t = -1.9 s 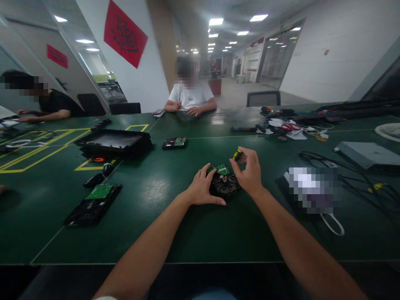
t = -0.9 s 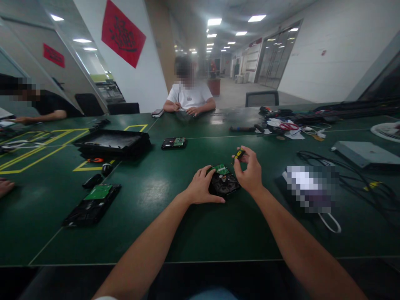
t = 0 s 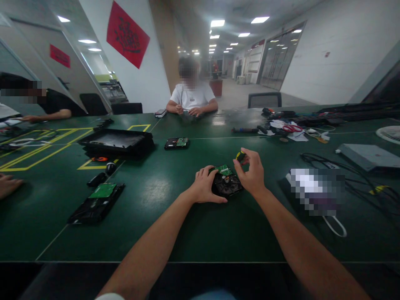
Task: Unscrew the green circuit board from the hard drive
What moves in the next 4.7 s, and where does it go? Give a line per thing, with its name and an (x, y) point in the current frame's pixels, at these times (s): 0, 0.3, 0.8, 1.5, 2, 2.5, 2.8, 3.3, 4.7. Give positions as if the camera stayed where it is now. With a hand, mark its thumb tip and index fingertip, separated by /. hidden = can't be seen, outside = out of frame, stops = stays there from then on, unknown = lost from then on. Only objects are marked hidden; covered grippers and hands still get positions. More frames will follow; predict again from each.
yellow and black screwdriver: (238, 159) (241, 157) (232, 155) (230, 156) stops
left hand: (226, 202)/(221, 169) (225, 202)/(221, 170) (218, 201)/(215, 169) (215, 201)/(212, 170) (205, 174)/(208, 170) (195, 170)/(202, 168) (199, 172)/(207, 170) stops
right hand: (236, 161)/(242, 148) (236, 159)/(242, 147) (229, 155)/(232, 147) (229, 158)/(231, 146) (227, 161)/(232, 148) stops

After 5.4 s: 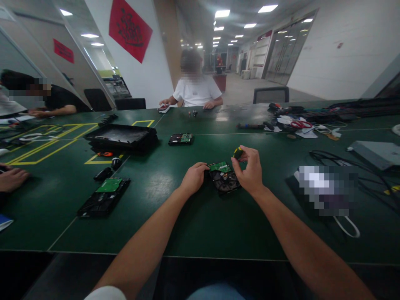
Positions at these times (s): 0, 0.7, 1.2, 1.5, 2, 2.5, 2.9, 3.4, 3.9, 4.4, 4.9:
left hand: (203, 169)/(210, 170) (203, 169)/(211, 169) (205, 171)/(212, 169) (212, 172)/(214, 168) (221, 190)/(217, 167) (219, 202)/(218, 168) (221, 201)/(220, 167) stops

